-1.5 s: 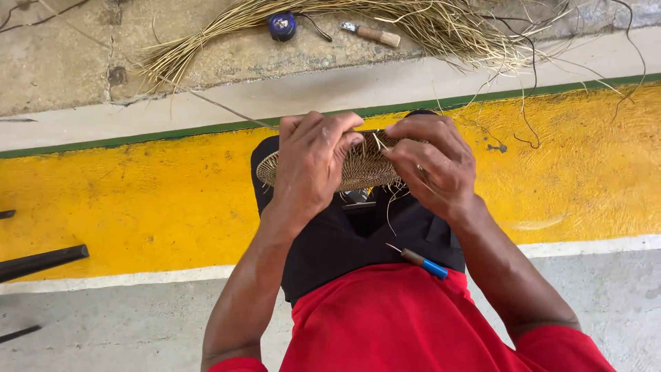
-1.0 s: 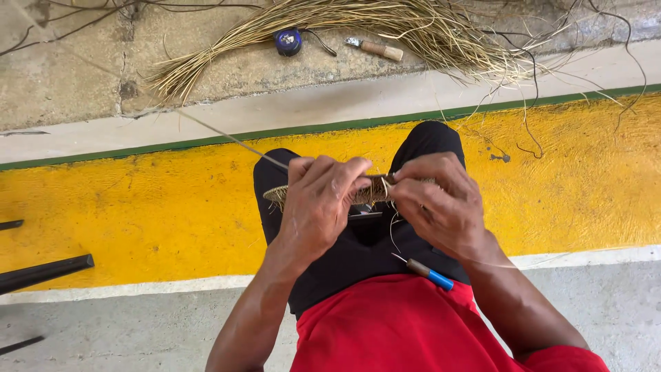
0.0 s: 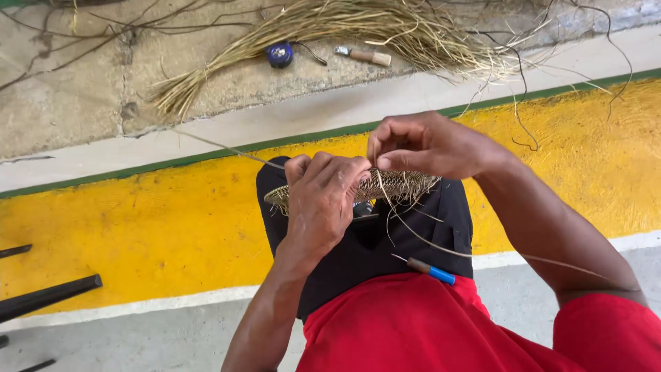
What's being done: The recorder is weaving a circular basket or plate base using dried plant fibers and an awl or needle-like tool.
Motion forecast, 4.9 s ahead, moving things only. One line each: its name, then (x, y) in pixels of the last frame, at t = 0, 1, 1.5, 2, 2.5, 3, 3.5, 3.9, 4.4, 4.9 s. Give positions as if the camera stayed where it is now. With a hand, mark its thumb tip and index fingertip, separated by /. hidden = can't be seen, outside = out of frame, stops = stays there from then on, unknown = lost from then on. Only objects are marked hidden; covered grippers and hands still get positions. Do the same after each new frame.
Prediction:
round woven basket base: (356, 188) (374, 177) (373, 176) (368, 174) (353, 173) (349, 174) (353, 177) (372, 176) (380, 171) (370, 169)
long pale weaving strand: (434, 246) (396, 86) (384, 96) (407, 74) (473, 64) (388, 110) (387, 139) (399, 215) (377, 179) (362, 108)
left hand: (370, 178)/(367, 162) (371, 159)/(376, 147) (375, 158)/(378, 146) (374, 156)/(376, 145) (379, 151)/(371, 128) (378, 159)/(373, 123) (356, 160)/(376, 134) (357, 166)/(389, 148) (363, 154)/(383, 139) (357, 141)/(374, 128)
right hand: (384, 156)/(376, 150) outside/(431, 8) (434, 121)/(436, 121) (489, 45)/(512, 23) (454, 108)/(486, 60) (382, 147)/(384, 142) (380, 159)/(383, 150) (375, 143)/(361, 139) (374, 108)/(368, 110) (370, 56)/(364, 64)

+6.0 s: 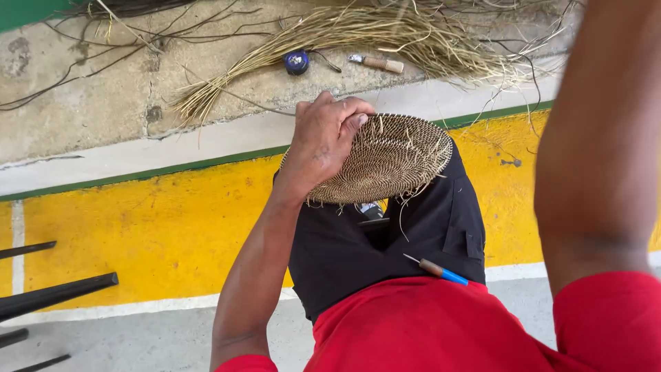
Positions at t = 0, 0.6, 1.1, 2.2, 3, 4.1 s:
round woven basket base: (368, 158) (359, 156) (361, 159) (370, 173) (361, 180) (359, 150)
long pale weaving strand: hidden (406, 131) (407, 140) (342, 130) (425, 211) (403, 111)
left hand: (364, 117)/(372, 111) (365, 120)/(372, 108) (363, 129)/(373, 113) (361, 176)/(359, 155) (377, 224)/(352, 215) (377, 122)/(382, 115)

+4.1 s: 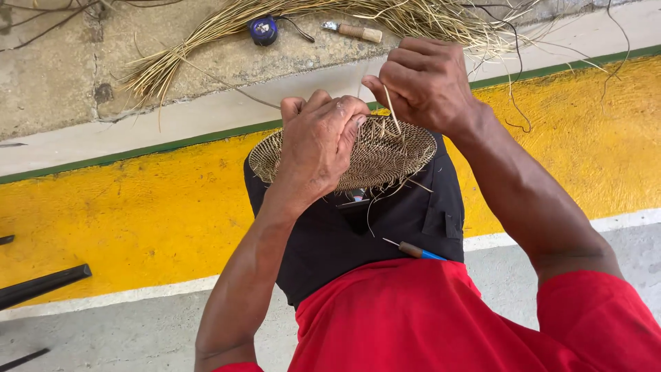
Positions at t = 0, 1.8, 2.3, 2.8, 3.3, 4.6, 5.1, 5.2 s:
long pale weaving strand: (390, 106) hidden (401, 122) (382, 97) (378, 154) (401, 16) (414, 47) (410, 57)
left hand: (364, 122)/(369, 115) (355, 101)/(366, 95) (354, 107)/(371, 95) (351, 114)/(371, 96) (362, 110)/(378, 101) (358, 95)/(365, 89) (353, 87)/(366, 83) (351, 88)/(364, 82)

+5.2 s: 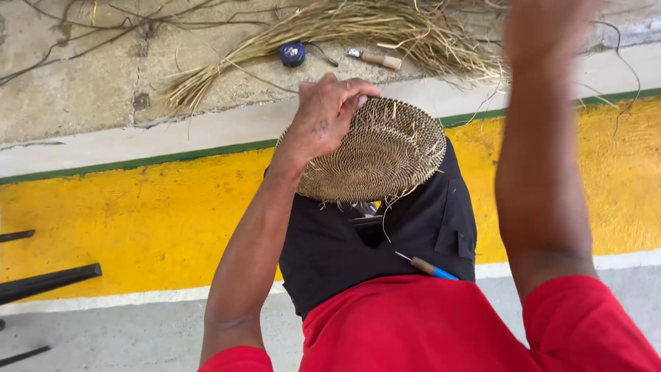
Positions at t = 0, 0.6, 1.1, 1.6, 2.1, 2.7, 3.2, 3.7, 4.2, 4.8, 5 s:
round woven basket base: (362, 150) (357, 154) (362, 156) (372, 147) (378, 151) (374, 157) (368, 154) (359, 156) (358, 158) (369, 165) (371, 165)
long pale weaving strand: (419, 72) (395, 119) (389, 160) (373, 48) (371, 74) hidden hidden (391, 53) (405, 122) (396, 177) (397, 173)
left hand: (365, 98)/(377, 95) (363, 110)/(380, 102) (364, 115)/(382, 105) (372, 111)/(386, 104) (373, 116)/(387, 108) (368, 111)/(380, 105) (364, 105)/(376, 98) (361, 108)/(376, 95) (360, 120)/(376, 104) (363, 138)/(381, 125) (361, 140)/(379, 128)
right hand: (455, 17)/(431, 33) (391, 125)/(399, 121) (392, 117)/(394, 110) (407, 9)/(405, 22) outside/(393, 27) unknown

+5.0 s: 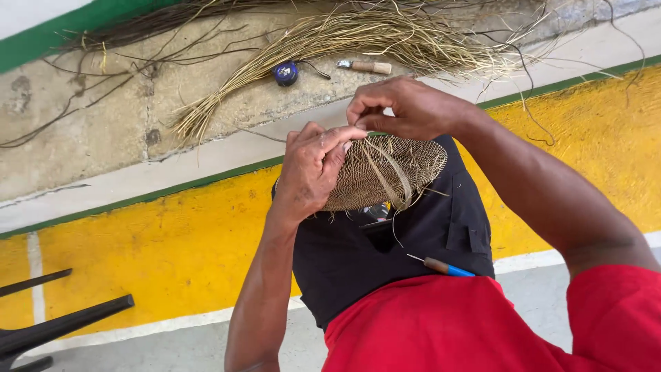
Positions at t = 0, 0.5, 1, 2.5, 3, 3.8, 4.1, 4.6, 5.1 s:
round woven basket base: (362, 173) (369, 174) (371, 170) (361, 213) (341, 210) (339, 218) (348, 212) (352, 212) (356, 212)
long pale weaving strand: (390, 176) (355, 106) (341, 105) (356, 136) (364, 119) (347, 130) (344, 125) (350, 125) (361, 142)
left hand: (349, 150)/(364, 136) (352, 147)/(365, 135) (349, 155)/(354, 125) (358, 213)/(354, 200) (316, 205)/(306, 201) (337, 205)/(313, 215) (340, 208)/(316, 209) (339, 208)/(328, 205) (362, 238)/(359, 228)
right hand: (361, 118)/(355, 113) (354, 81)/(370, 93) (331, 40)/(353, 57) (397, 212)/(387, 188) (401, 203)/(395, 186) (369, 212)/(364, 202) (367, 205)/(362, 198) (365, 208)/(360, 198) (393, 237)/(395, 212)

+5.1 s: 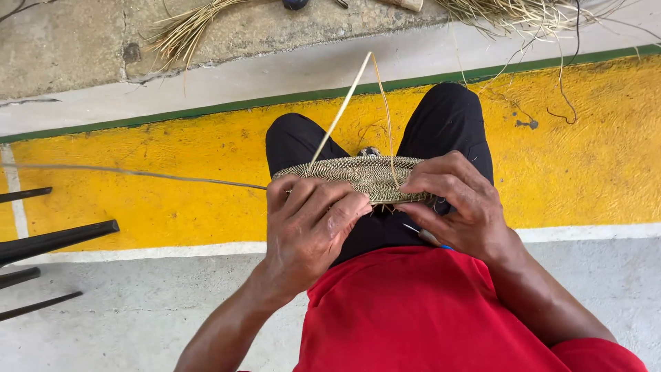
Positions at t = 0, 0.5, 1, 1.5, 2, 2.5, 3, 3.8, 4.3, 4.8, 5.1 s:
round woven basket base: (364, 179) (358, 178) (373, 168) (358, 143) (361, 112) (362, 127) (364, 153) (386, 163) (374, 147) (370, 152) (356, 148)
blue-handled awl: (434, 240) (434, 240) (434, 240) (434, 240) (434, 240) (441, 218) (406, 193) (432, 214) (426, 236) (426, 259) (426, 259)
long pale weaving strand: (382, 93) (368, 91) (363, 73) (434, 42) (399, 7) (379, 15) (389, 60) (409, 96) (380, 77) (382, 53) (388, 86)
left hand: (366, 209)/(366, 201) (367, 201)/(373, 187) (374, 160)/(377, 145) (376, 100)/(376, 98) (364, 29)/(389, 18) (376, 80)/(371, 74) (385, 132)/(373, 115) (403, 164)/(395, 158) (382, 121)/(362, 116) (368, 106)/(368, 105) (362, 109)/(363, 107)
right hand: (399, 210)/(408, 184) (403, 203)/(406, 183) (402, 154)/(406, 146) (395, 42)/(402, 56) (431, 218)/(440, 211) (429, 229)/(431, 205) (397, 172)/(402, 141) (421, 194)/(419, 175) (424, 246)/(427, 231) (415, 74)/(413, 73) (380, 34)/(388, 45)

